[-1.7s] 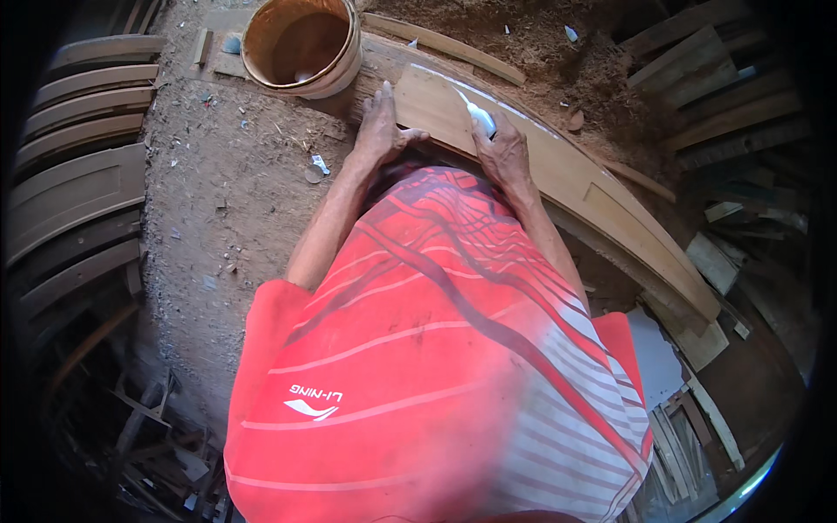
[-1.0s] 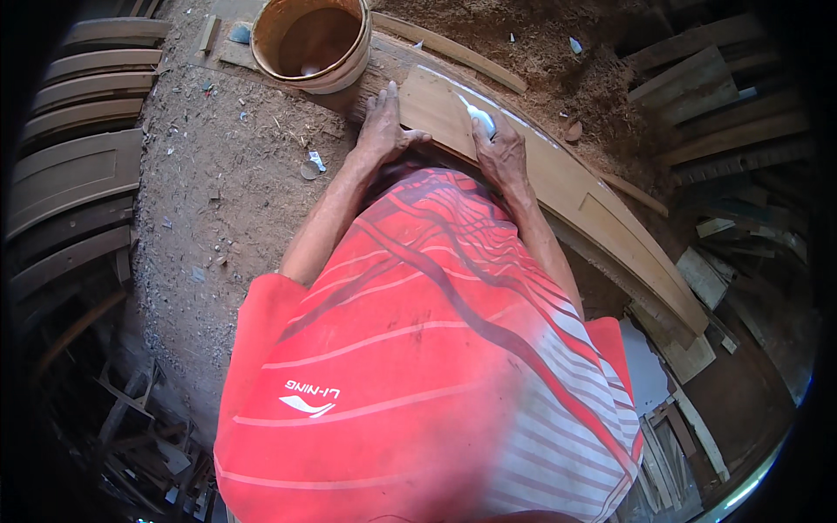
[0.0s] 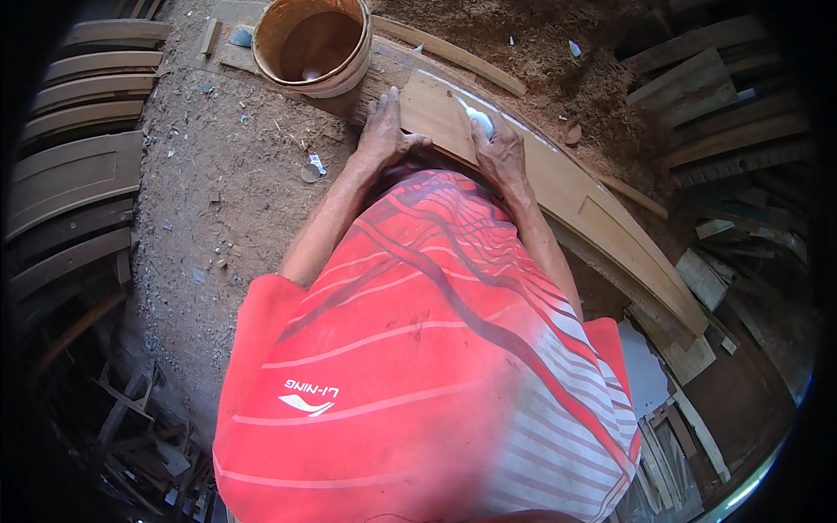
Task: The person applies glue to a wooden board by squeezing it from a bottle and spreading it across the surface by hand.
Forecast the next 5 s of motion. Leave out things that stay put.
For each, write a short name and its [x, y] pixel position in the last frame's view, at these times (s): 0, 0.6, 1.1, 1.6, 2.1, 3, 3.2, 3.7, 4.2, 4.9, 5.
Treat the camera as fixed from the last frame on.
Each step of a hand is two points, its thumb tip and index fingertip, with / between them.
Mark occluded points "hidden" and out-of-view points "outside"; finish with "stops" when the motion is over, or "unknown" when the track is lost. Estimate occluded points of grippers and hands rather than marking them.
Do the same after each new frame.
small white glue bottle: [479, 120] [468, 111] [467, 111] [464, 111] [459, 109] [457, 106] [455, 107] [485, 155] [467, 226] [537, 311] [544, 318]
brown-stained plastic bucket: [313, 44] [313, 44] [313, 44] [313, 44] [313, 44] [313, 44] [313, 44] [313, 44] [311, 47] [459, 88] [505, 119]
right hand: [474, 123]/[480, 120] [464, 114]/[470, 113] [457, 116]/[470, 116] [461, 114]/[467, 115] [452, 109]/[462, 110] [449, 105]/[456, 103] [450, 106]/[458, 106] [481, 161]/[477, 155] [461, 230]/[459, 222] [531, 313]/[531, 304] [538, 321]/[539, 313]

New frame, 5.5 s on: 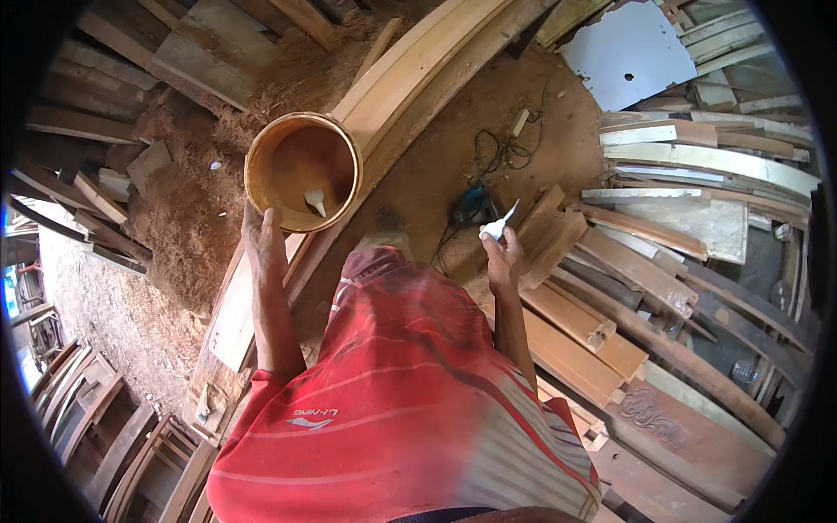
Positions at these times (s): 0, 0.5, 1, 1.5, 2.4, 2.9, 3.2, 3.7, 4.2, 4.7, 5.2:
small white glue bottle: [494, 229] [487, 105] [438, 37] [434, 41] [442, 32] [446, 38] [445, 35] stops
brown-stained plastic bucket: [303, 173] [343, 121] [339, 138] [340, 147] [348, 133] [345, 133] [347, 128] [349, 117] stops
left hand: [272, 211]/[269, 187] [309, 150]/[308, 134] [299, 166]/[300, 163] [296, 178]/[299, 185] [310, 160]/[306, 162] [308, 159]/[305, 161] [312, 157]/[309, 159] [313, 144]/[309, 145] [310, 130]/[301, 136] [395, 80]/[362, 77] [445, 105]/[414, 89]
right hand: [485, 233]/[487, 227] [479, 109]/[483, 110] [434, 39]/[436, 36] [450, 38]/[451, 26] [442, 37]/[437, 33] [438, 45]/[436, 32] [450, 36]/[456, 21] [339, 124]/[333, 129] [323, 115]/[321, 114] [419, 64]/[417, 65] [424, 74]/[420, 75]

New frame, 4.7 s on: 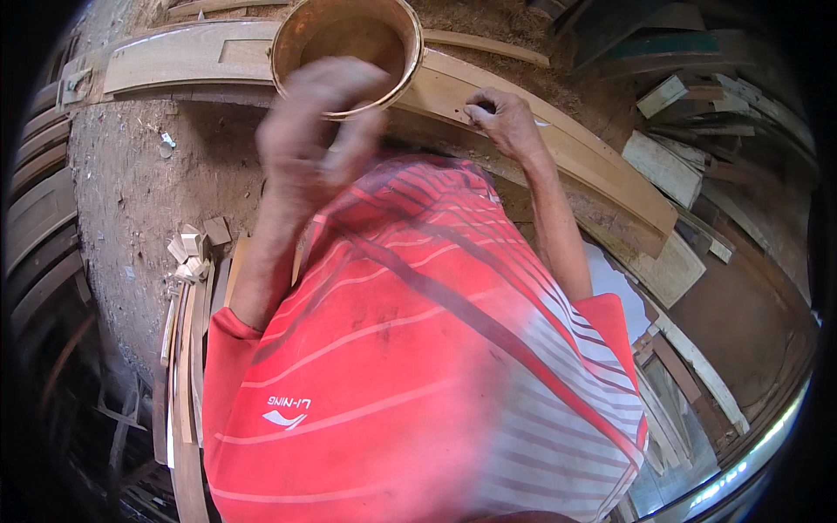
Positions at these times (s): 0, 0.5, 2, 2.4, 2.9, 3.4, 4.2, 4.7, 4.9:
left hand: [375, 109]/[362, 67] [435, 146]/[442, 107] [431, 141]/[446, 112] [432, 146]/[446, 111] [431, 140]/[446, 112] [440, 141]/[456, 109] [448, 127]/[450, 116] [438, 132]/[450, 109] [434, 133]/[446, 108]
right hand: [468, 107]/[468, 104] [464, 113]/[462, 110] [463, 117]/[464, 109] [462, 115]/[463, 107] [462, 115]/[462, 107] [471, 117]/[471, 108] [456, 83]/[457, 68] [475, 131]/[471, 115] [465, 139]/[458, 119]

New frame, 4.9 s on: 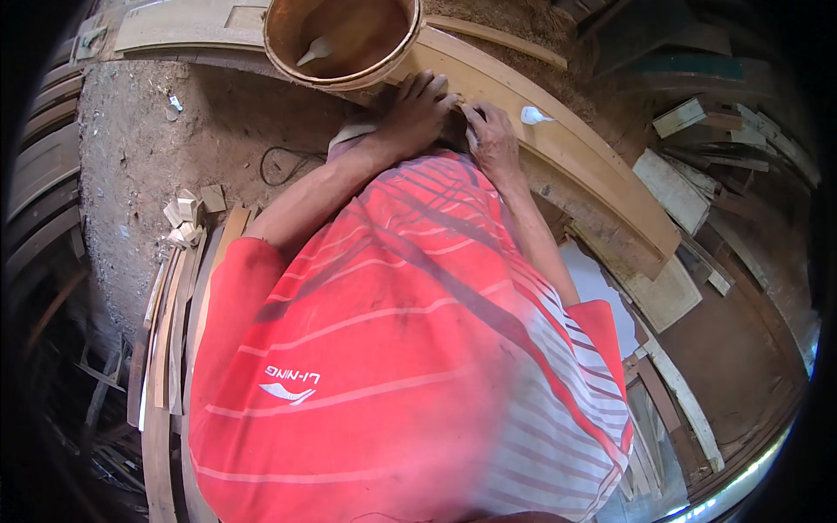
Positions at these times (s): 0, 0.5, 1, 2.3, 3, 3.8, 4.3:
left hand: [436, 118]/[452, 95] [413, 121]/[435, 87] [421, 115]/[435, 83] [406, 117]/[412, 73] [413, 119]/[429, 81] [448, 112]/[458, 78] [408, 121]/[403, 75]
right hand: [468, 128]/[462, 107] [450, 114]/[443, 91] [453, 109]/[444, 89] [438, 108]/[425, 80] [451, 118]/[448, 84] [466, 147]/[472, 132] [500, 117]/[532, 110]

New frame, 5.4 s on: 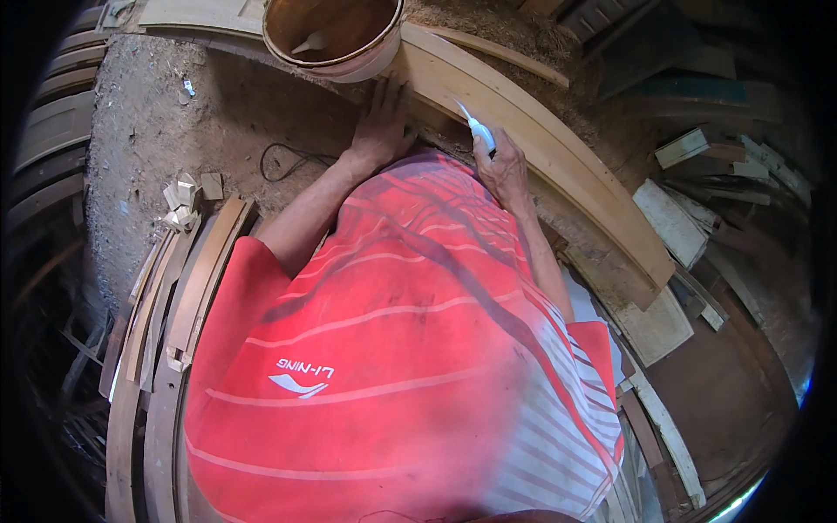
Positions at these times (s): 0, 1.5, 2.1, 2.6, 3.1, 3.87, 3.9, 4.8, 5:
small white glue bottle: [481, 133] [487, 139] [486, 138] [531, 154] [558, 187] [614, 222] [619, 222] [630, 216] [640, 224]
brown-stained plastic bucket: [333, 26] [333, 26] [333, 26] [333, 26] [344, 8] [490, 66] [504, 75] [565, 128] [561, 121]
left hand: [413, 130]/[407, 84] [419, 138]/[419, 89] [418, 136]/[417, 89] [272, 94]/[280, 94] [258, 27]/[254, 20] [381, 72]/[376, 54] [395, 79]/[389, 60] [494, 121]/[486, 111] [500, 120]/[491, 109]
right hand: [480, 140]/[483, 126] [486, 143]/[490, 133] [482, 141]/[484, 130] [511, 155]/[517, 149] [541, 182]/[550, 179] [609, 216]/[614, 217] [613, 217]/[618, 217] [627, 224]/[633, 228] [632, 237]/[634, 235]

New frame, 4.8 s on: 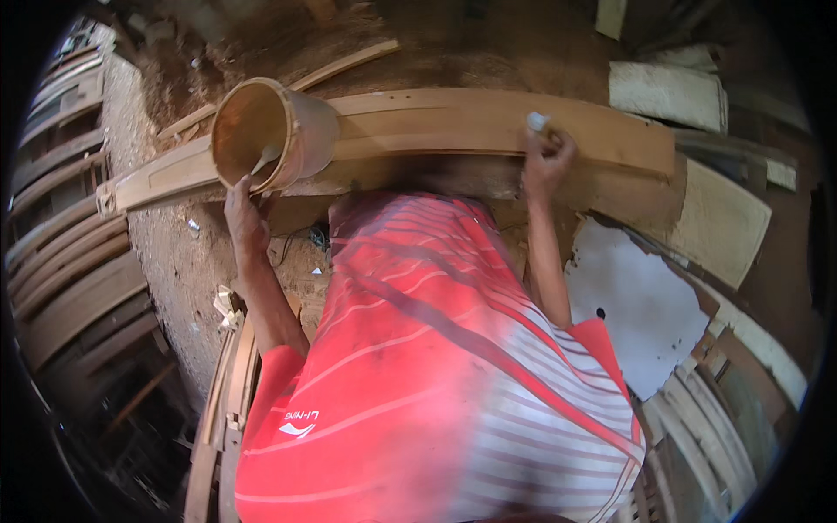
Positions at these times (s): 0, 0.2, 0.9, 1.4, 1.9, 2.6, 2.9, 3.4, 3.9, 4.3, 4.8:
left hand: [245, 176]/[249, 168] [248, 170]/[255, 162] [254, 161]/[244, 141] [300, 214]/[301, 195] [387, 170]/[383, 139] [412, 150]/[389, 102] [409, 157]/[389, 102] [412, 158]/[391, 103] stops
right hand: [536, 136]/[557, 134] [531, 149]/[540, 145] [305, 108]/[310, 106] [266, 116]/[271, 108] [389, 73]/[397, 71] [409, 100]/[412, 96] stops

